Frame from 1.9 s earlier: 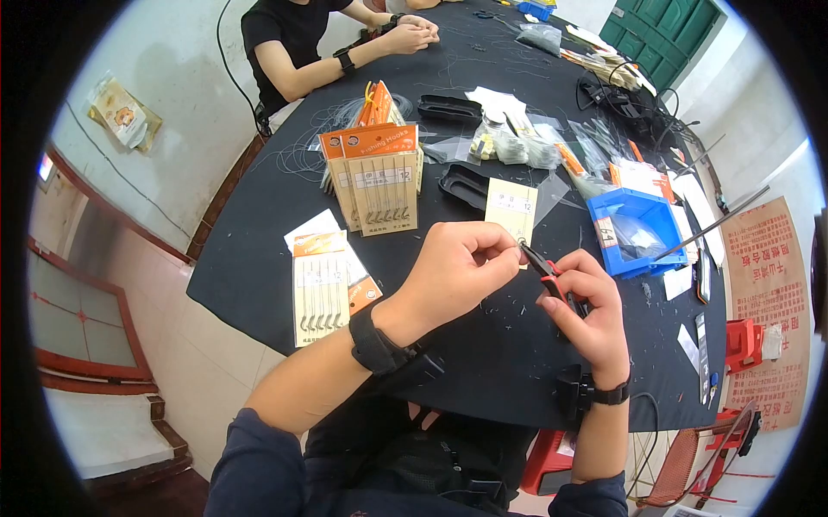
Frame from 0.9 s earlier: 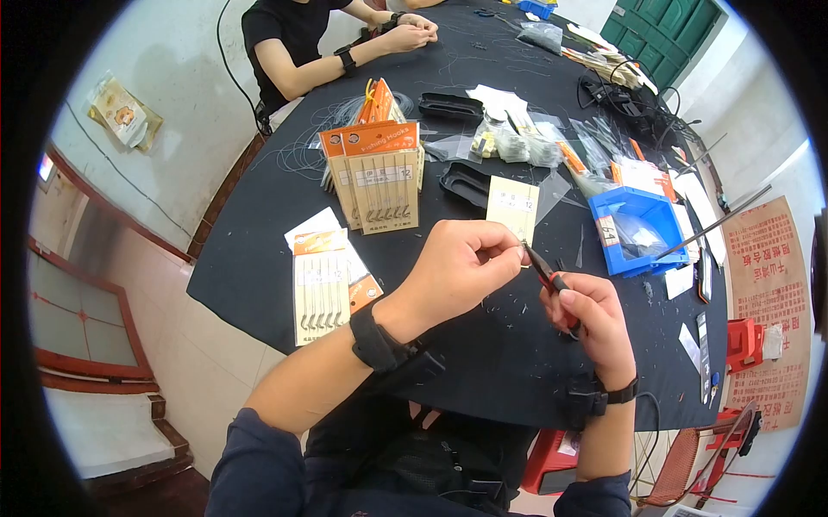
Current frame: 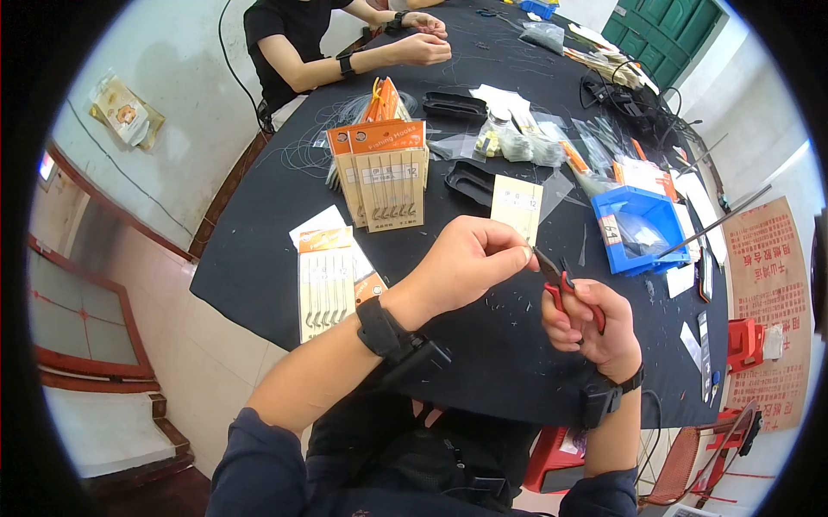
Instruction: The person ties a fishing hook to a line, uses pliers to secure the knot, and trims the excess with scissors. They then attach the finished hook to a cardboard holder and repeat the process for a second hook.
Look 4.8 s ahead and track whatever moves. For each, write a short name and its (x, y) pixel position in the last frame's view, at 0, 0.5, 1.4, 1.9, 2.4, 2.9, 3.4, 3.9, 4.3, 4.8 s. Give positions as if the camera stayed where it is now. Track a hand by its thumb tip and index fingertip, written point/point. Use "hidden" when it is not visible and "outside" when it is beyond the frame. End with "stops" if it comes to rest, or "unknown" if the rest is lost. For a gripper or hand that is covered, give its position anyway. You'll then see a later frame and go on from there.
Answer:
red-handled pliers: (559, 280) (561, 282) (561, 281) (558, 274) (579, 258) (567, 267) (568, 266) (575, 260) (565, 270) (575, 259)
fishing hook with line: (530, 247) (533, 246) (531, 247) (525, 244) (539, 283) (538, 288) (539, 292) (531, 243) stops
left hand: (525, 254)/(529, 267) (526, 254)/(532, 267) (525, 255)/(531, 266) (515, 250)/(519, 259) (528, 286)/(530, 299) (525, 293)/(530, 304) (525, 295)/(528, 305) (523, 253)/(526, 257) stops
right hand: (586, 280)/(594, 318) (587, 277)/(599, 315) (584, 276)/(600, 312) (591, 273)/(594, 308) (557, 292)/(563, 268) (552, 298)/(559, 283) (553, 297)/(562, 284) (567, 289)/(582, 286) (560, 300)/(576, 291) (559, 285)/(567, 283)

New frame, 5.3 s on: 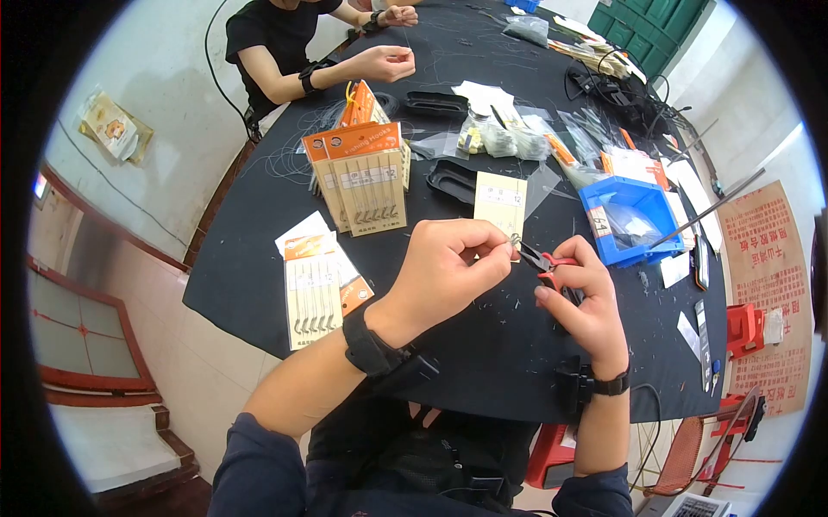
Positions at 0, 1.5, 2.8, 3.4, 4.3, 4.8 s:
red-handled pliers: (546, 266) (541, 267) (535, 269) (537, 277) (542, 284) (546, 290)
fishing hook with line: (515, 239) (514, 243) (508, 240) (510, 245) (516, 249) (518, 256)
left hand: (504, 250)/(508, 254) (505, 255)/(512, 259) (502, 246)/(508, 255) (507, 250)/(514, 260) (511, 254)/(516, 265) (507, 263)/(513, 272)
right hand: (539, 297)/(554, 288) (538, 295)/(543, 294) (546, 274)/(545, 308) (559, 269)/(577, 315) (562, 272)/(589, 315) (567, 277)/(592, 319)

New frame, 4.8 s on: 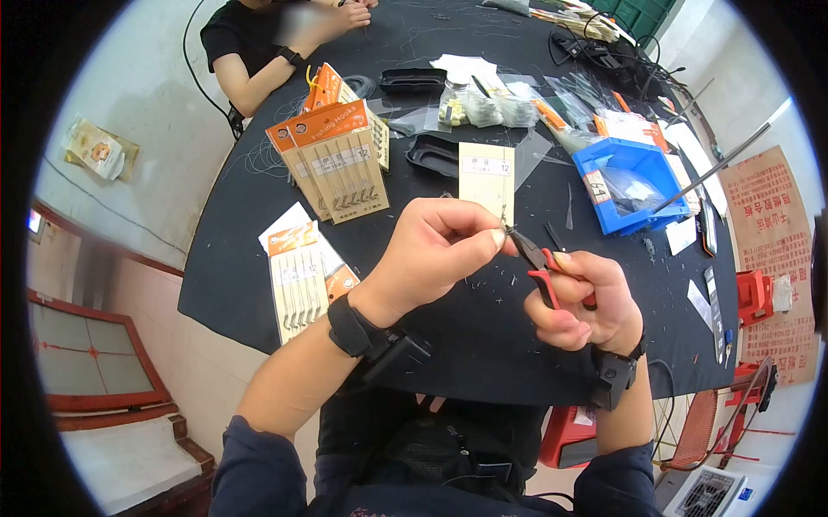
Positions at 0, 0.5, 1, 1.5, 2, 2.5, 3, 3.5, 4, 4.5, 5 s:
red-handled pliers: (541, 264) (544, 255) (580, 228) (568, 236) (556, 242) (543, 246) (564, 235) (568, 240) (563, 246) (567, 248) (564, 217)
fishing hook with line: (506, 229) (506, 222) (523, 256) (524, 261) (521, 266) (523, 274) (523, 261) (528, 270) (529, 276) (529, 280) (515, 246)
left hand: (493, 237)/(502, 247) (492, 234)/(499, 243) (511, 262)/(517, 271) (510, 270)/(514, 277) (510, 274)/(511, 280) (510, 276)/(510, 285) (510, 267)/(511, 278) (520, 273)/(524, 287) (524, 282)/(528, 292) (521, 284)/(527, 295) (507, 253)/(513, 263)
right hand: (563, 248)/(594, 293) (573, 245)/(598, 296) (544, 264)/(548, 228) (535, 275)/(537, 246) (536, 274)/(553, 261) (539, 274)/(559, 262) (541, 274)/(540, 244) (540, 280)/(542, 260) (539, 281)/(552, 264) (537, 283)/(554, 266) (557, 251)/(570, 251)

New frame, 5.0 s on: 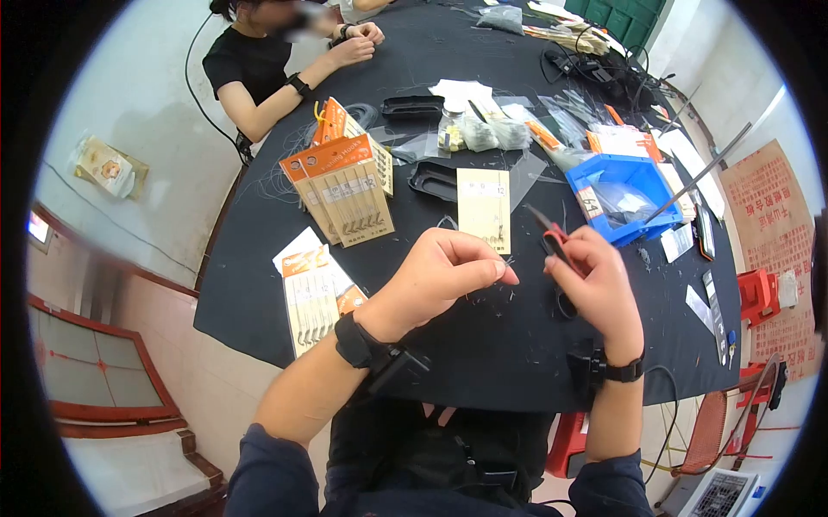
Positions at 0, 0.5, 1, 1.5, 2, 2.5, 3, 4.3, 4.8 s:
red-handled pliers: (555, 234) (508, 306) (496, 312) stops
black scissors: (555, 279) (555, 279) (555, 279) (555, 279) (555, 279) (555, 279) (555, 279) (563, 237) (546, 261)
fishing hook with line: (508, 264) (505, 255) (509, 260) (516, 275) (518, 299) (519, 305) (518, 296) (491, 232) (492, 234)
left hand: (501, 270)/(507, 279) (498, 260)/(508, 269) (501, 267)/(509, 276) (507, 282)/(512, 291) (508, 302)/(512, 311) (508, 308)/(510, 318) (505, 301)/(511, 309) (482, 243)/(493, 247) (482, 245)/(490, 246)
right hand: (549, 266)/(562, 265) (510, 334)/(525, 326) (503, 343)/(522, 335) (531, 309)/(545, 291) (528, 305)/(532, 286) (532, 310)/(536, 298) (574, 293)/(588, 282) (549, 268)/(574, 243) (539, 287)/(563, 276)

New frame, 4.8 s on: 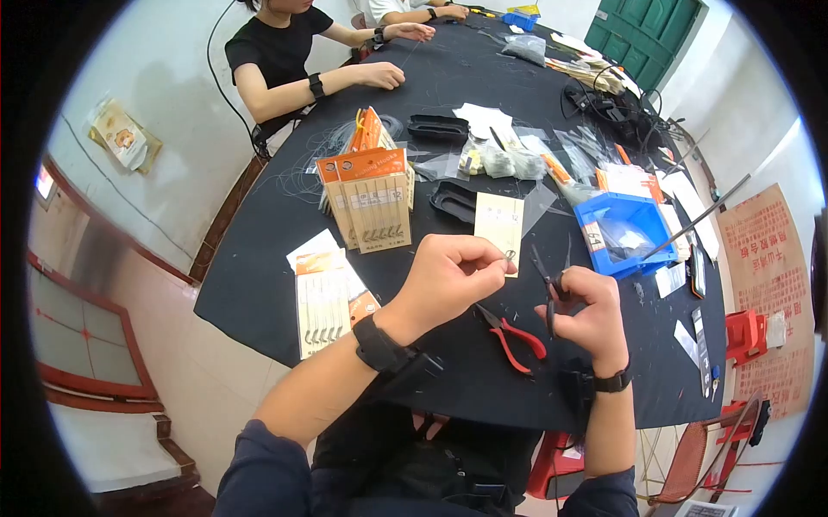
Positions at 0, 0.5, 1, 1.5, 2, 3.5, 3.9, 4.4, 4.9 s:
black scissors: (552, 287) (541, 290) (539, 293) (536, 293) (536, 293) (589, 279) (552, 288) (541, 298) (539, 299)
fishing hook with line: (510, 257) (514, 262) (512, 264) (513, 263) (515, 264) (513, 266) (516, 270) stops
left hand: (500, 266)/(506, 267) (504, 271)/(510, 276) (504, 275)/(510, 280) (504, 276)/(511, 279) (503, 277)/(510, 280) (504, 268)/(512, 276) (506, 279)/(513, 282) stops
right hand: (545, 310)/(567, 301) (543, 313)/(559, 302) (542, 316)/(564, 307) (535, 317)/(554, 308) (531, 319)/(557, 313) (551, 291)/(568, 285) (538, 310)/(561, 308) (537, 319)/(558, 313) (537, 318)/(555, 313)

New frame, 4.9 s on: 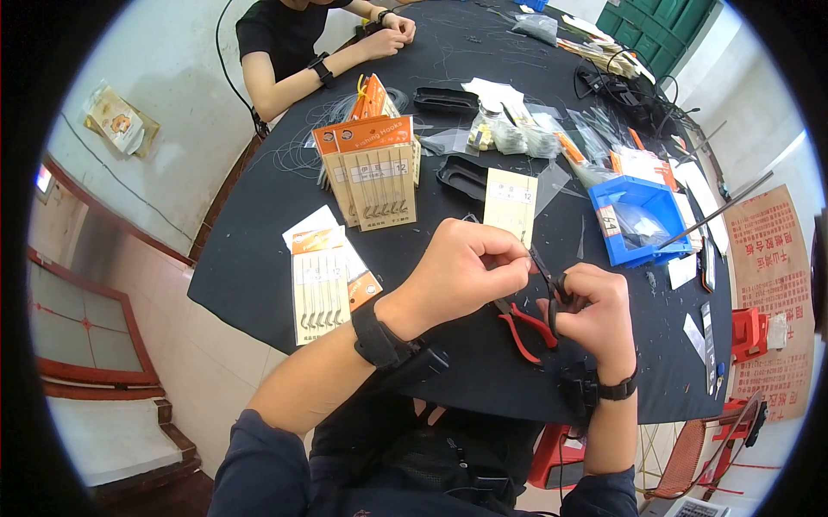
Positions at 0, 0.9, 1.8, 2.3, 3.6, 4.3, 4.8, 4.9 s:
black scissors: (552, 284) (573, 269) (558, 261) (579, 255) (586, 250) (579, 263) stops
fishing hook with line: (532, 256) (531, 254) (509, 219) (519, 232) (527, 244) stops
left hand: (521, 266)/(526, 268) (519, 264)/(526, 267) (506, 232)/(513, 235) (510, 232)/(522, 245) (520, 246)/(529, 254) (523, 253)/(531, 264) stops
right hand: (550, 306)/(570, 301) (556, 294)/(579, 289) (560, 286)/(572, 275) (570, 273)/(579, 272) (572, 273)/(587, 267) (579, 284)/(595, 276) (580, 281)/(589, 271) (582, 283)/(589, 269)

